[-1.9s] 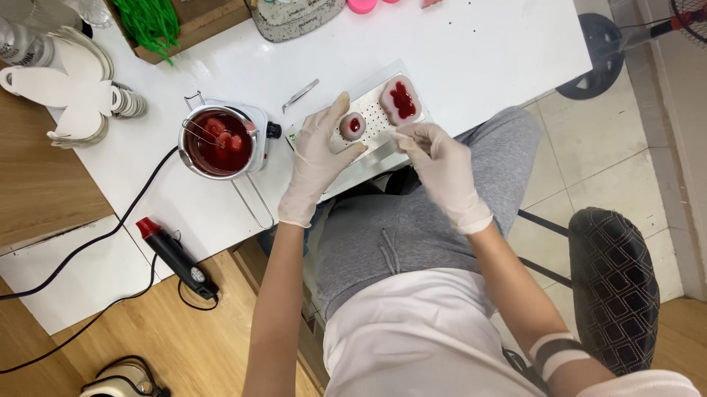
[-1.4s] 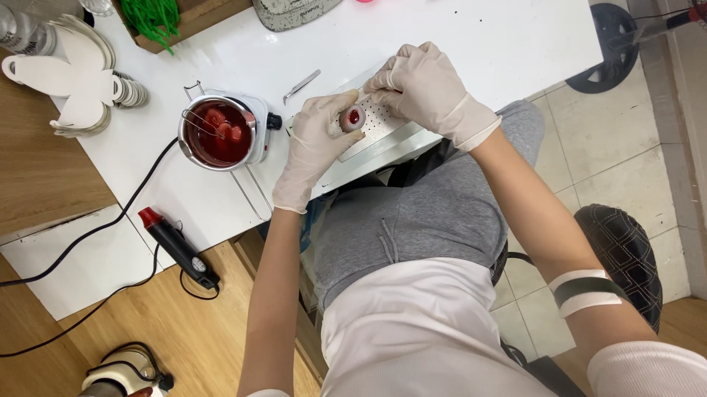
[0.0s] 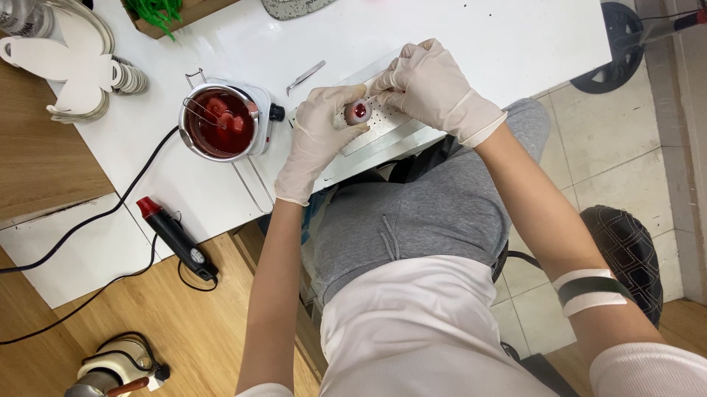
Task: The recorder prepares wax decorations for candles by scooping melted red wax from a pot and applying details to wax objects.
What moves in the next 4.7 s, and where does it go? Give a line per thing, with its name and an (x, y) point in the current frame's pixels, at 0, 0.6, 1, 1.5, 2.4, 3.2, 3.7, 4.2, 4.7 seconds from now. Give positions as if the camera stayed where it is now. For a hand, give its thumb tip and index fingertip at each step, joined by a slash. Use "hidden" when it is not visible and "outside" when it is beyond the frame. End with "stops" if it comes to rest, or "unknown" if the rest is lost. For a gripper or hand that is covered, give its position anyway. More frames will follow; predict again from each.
small thin white scraper: (373, 96) (374, 95) (289, 107) (245, 101) (261, 63) (392, 146) (393, 146) (397, 146) (398, 142)
left hand: (369, 130)/(364, 93) (367, 130)/(361, 87) (284, 166)/(263, 142) (253, 185)/(281, 176) (243, 190)/(245, 180) (370, 147)/(359, 90) (377, 138)/(369, 96) (378, 136)/(368, 98) (377, 133)/(354, 100)
right hand: (380, 101)/(377, 88) (377, 100)/(375, 90) (300, 110)/(300, 98) (249, 100)/(253, 100) (274, 64)/(270, 54) (406, 150)/(403, 149) (403, 148)/(400, 148) (408, 151)/(404, 150) (404, 145)/(402, 146)

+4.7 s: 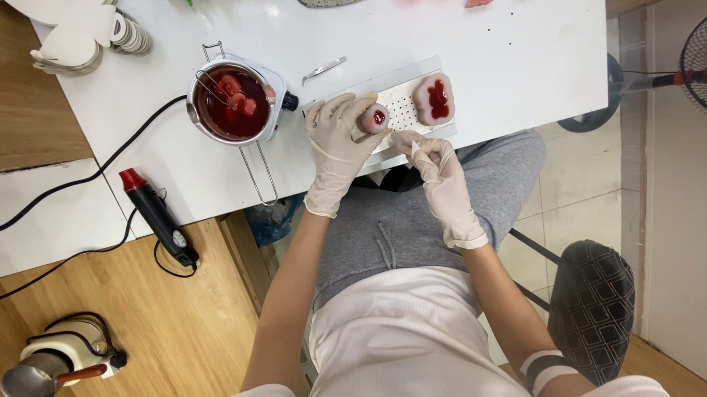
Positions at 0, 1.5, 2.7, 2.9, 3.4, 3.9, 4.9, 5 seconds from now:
small round silicone mold with red wax: (374, 119) (368, 114) (365, 118) (364, 119) (360, 118) (363, 116) (347, 116) (346, 116)
small thin white scraper: (412, 147) hidden hidden hidden hidden hidden (374, 132) (371, 130)
left hand: (391, 135)/(374, 99) (362, 146)/(349, 99) (367, 159)/(346, 108) (368, 162)/(344, 111) (375, 172)/(342, 119) (386, 179)/(348, 125) (348, 143)/(349, 76) (346, 142)/(351, 79)
right hand: (419, 150)/(415, 151) (399, 141)/(393, 138) (395, 134)/(389, 131) (394, 130)/(388, 130) (390, 122)/(384, 123) (386, 110)/(380, 112) (378, 134)/(377, 132) (374, 135)/(373, 130)

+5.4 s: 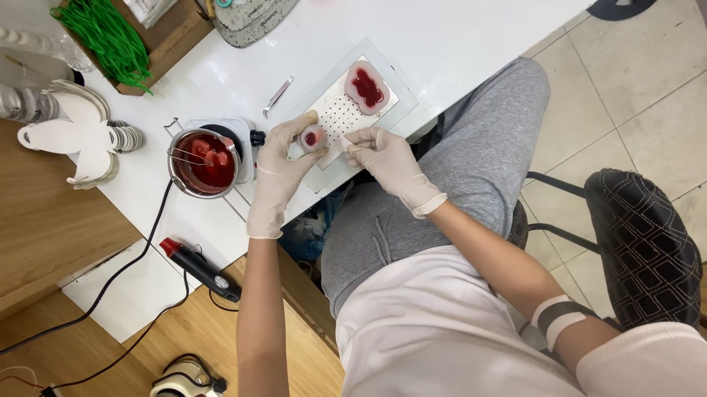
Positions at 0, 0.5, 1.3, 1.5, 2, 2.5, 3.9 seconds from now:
small thin white scraper: (345, 143) (328, 146) (328, 148) (327, 145) (330, 145) (330, 143) (323, 143)
right hand: (348, 147)/(347, 142) (337, 149)/(330, 150) (339, 148)/(327, 150) (338, 147)/(325, 149) (337, 143)/(323, 144) (336, 145)/(325, 145) (333, 148)/(329, 144)

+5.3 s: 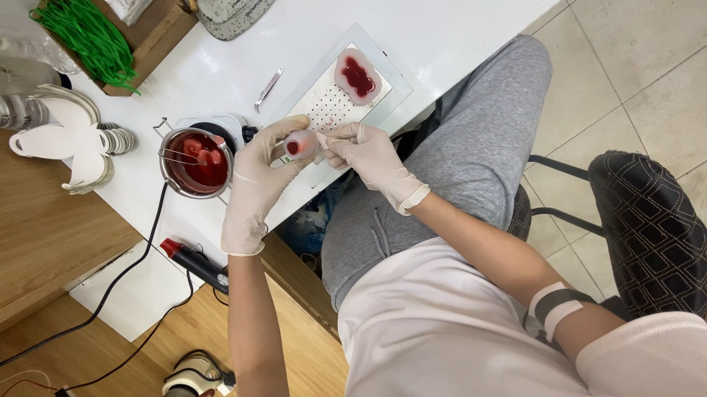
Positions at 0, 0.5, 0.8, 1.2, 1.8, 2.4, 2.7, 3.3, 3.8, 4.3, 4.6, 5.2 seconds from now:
small thin white scraper: (321, 140) (320, 142) (318, 142) (317, 142) (321, 141) (319, 142) (319, 142) (319, 142) (317, 142) (317, 143) (316, 144) (342, 136)
right hand: (331, 140)/(328, 136) (329, 142)/(326, 138) (328, 143)/(324, 139) (327, 142)/(324, 140) (329, 142)/(325, 139) (326, 141)/(324, 142) (326, 142)/(324, 142) (323, 142)/(323, 141) (325, 143)/(323, 142) (325, 144)/(325, 142) (325, 146)/(324, 144) (349, 138)/(349, 136)

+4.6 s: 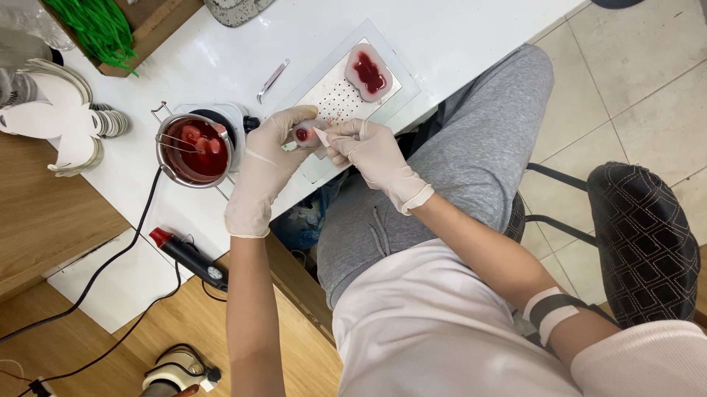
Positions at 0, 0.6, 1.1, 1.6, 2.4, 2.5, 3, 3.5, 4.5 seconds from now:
small round silicone mold with red wax: (306, 135) (310, 130) (313, 132) (316, 127) (314, 126) (314, 126) (313, 126) (316, 129) (319, 129)
small thin white scraper: (320, 135) (348, 129) (353, 131) (347, 125) (354, 126) (355, 126) (360, 118) (335, 113) (330, 110)
left hand: (317, 141)/(312, 110) (319, 137)/(314, 107) (321, 136)/(317, 108) (329, 152)/(306, 96) (344, 120)/(338, 122) (345, 121)/(339, 121) (326, 148)/(314, 98) (327, 147)/(300, 88) (337, 148)/(314, 100)
right hand: (331, 137)/(328, 135) (355, 131)/(354, 129) (354, 129)/(359, 130) (354, 125)/(356, 124) (363, 127)/(367, 116) (367, 125)/(371, 116) (371, 118)/(373, 108) (341, 114)/(337, 100) (334, 109)/(329, 99)

